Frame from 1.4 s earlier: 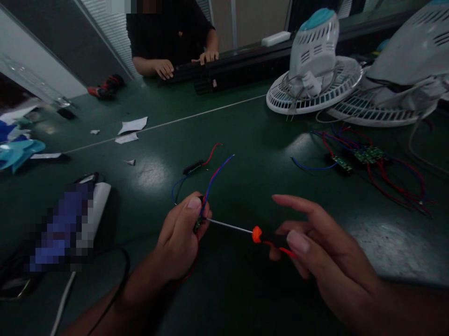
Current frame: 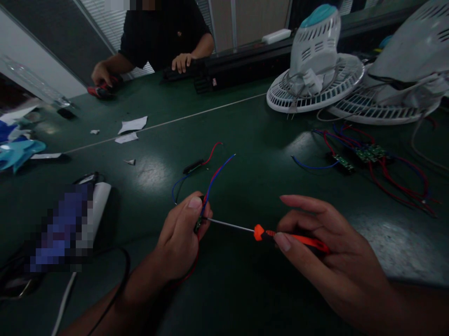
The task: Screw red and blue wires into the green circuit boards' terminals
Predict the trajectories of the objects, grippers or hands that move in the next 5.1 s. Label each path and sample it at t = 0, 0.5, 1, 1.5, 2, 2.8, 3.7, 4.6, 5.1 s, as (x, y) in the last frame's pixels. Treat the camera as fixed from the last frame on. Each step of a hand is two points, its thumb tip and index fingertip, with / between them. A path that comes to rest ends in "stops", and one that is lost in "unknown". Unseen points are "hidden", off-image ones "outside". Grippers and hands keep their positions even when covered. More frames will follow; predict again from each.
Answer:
right hand: (279, 233)/(279, 203) (279, 237)/(281, 206) (280, 242)/(280, 210) (279, 241)/(275, 213) (279, 230)/(262, 221) (275, 240)/(269, 220) (276, 238)/(259, 224) (272, 244)/(267, 219) (272, 244)/(270, 213)

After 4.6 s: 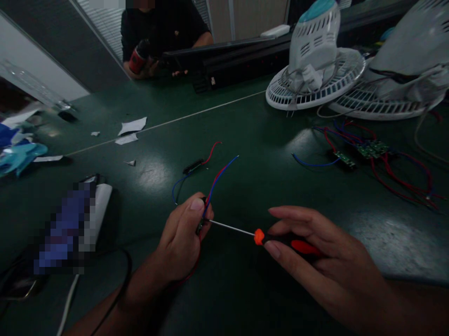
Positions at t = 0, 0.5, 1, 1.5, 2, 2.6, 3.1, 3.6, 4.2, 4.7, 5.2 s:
orange and black screwdriver: (271, 240) (271, 238) (272, 237) (275, 241) (275, 243) (270, 239) (272, 239) (273, 235) (273, 229) (271, 230) (282, 203)
green circuit board with red and blue wires: (203, 217) (204, 217) (205, 217) (206, 219) (205, 220) (204, 217) (204, 217) (207, 208) (206, 203) (206, 204) (204, 193)
left hand: (200, 197)/(209, 224) (199, 196)/(210, 222) (202, 197)/(211, 223) (201, 199)/(211, 227) (203, 198)/(211, 225) (198, 197)/(209, 223) (200, 196)/(209, 223) (203, 194)/(217, 212) (212, 213)/(216, 216) (209, 211)/(205, 225) (216, 199)/(219, 196)
right hand: (273, 242)/(267, 217) (273, 243)/(270, 211) (273, 241)/(274, 201) (273, 248)/(271, 204) (281, 238)/(267, 206) (275, 242)/(276, 205) (272, 244)/(274, 208) (275, 238)/(269, 215) (272, 234)/(264, 227) (275, 235)/(262, 230) (289, 211)/(279, 200)

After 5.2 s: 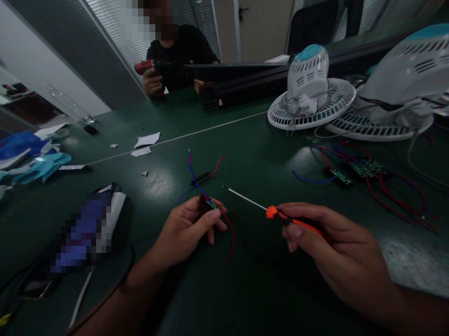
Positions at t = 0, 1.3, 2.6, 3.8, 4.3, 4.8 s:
orange and black screwdriver: (281, 217) (273, 224) (275, 226) stops
right hand: (287, 224)/(278, 213) (281, 229)/(270, 223) (281, 230)/(271, 224) (281, 233)/(270, 229) (281, 233)/(269, 228) (281, 216)/(268, 202)

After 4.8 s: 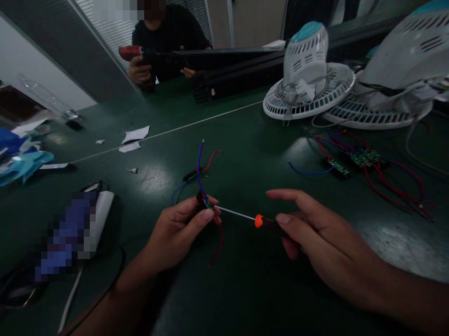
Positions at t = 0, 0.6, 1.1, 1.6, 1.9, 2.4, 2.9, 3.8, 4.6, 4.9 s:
orange and black screwdriver: (269, 224) (282, 214) (284, 222) (287, 223) (286, 226) (288, 228) (289, 225) (289, 226) (288, 222) (287, 222)
green circuit board with red and blue wires: (206, 203) (211, 207) (214, 211) stops
left hand: (214, 212)/(219, 206) (216, 219)/(223, 215) (220, 223)/(230, 214) (220, 221)/(229, 209) (221, 224)/(229, 211) (222, 224)/(230, 211) (220, 225)/(228, 211) (221, 225)/(230, 213) (221, 226)/(231, 215) (221, 225)/(231, 218)
right hand: (277, 210)/(263, 197) (300, 189)/(285, 197) (293, 209)/(285, 203) (292, 219)/(292, 198) (295, 215)/(291, 198) (296, 221)/(295, 194) (294, 226)/(298, 195) (298, 218)/(299, 193) (297, 208)/(294, 193) (296, 216)/(299, 189)

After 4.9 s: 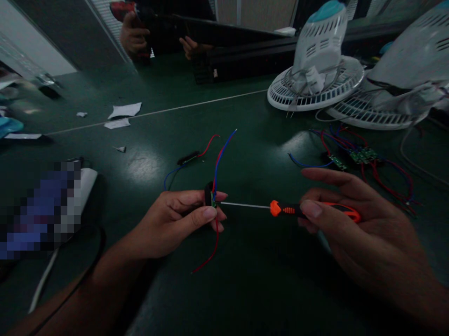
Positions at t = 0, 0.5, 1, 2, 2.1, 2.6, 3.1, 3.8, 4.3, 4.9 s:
right hand: (302, 203)/(304, 178) (301, 190)/(293, 185) (296, 203)/(297, 181) (296, 194)/(293, 183) (294, 199)/(294, 182) (294, 204)/(302, 176) (301, 187)/(290, 188) (294, 203)/(301, 178) (300, 190)/(293, 186) (293, 209)/(299, 178)

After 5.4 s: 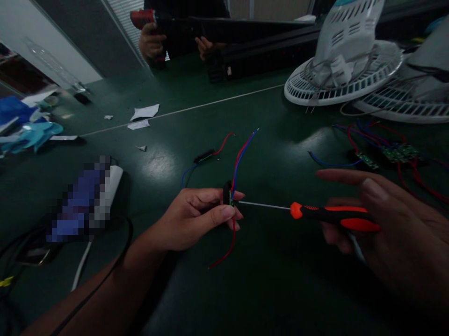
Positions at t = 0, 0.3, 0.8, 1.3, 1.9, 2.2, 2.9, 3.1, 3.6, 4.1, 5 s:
right hand: (350, 181)/(317, 181) (324, 192)/(317, 181) (322, 202)/(324, 174) (336, 184)/(315, 183) (327, 202)/(325, 177) (334, 190)/(317, 184) (318, 204)/(320, 179) (332, 203)/(324, 183) (321, 200)/(319, 182) (338, 199)/(327, 181) (327, 205)/(325, 179)

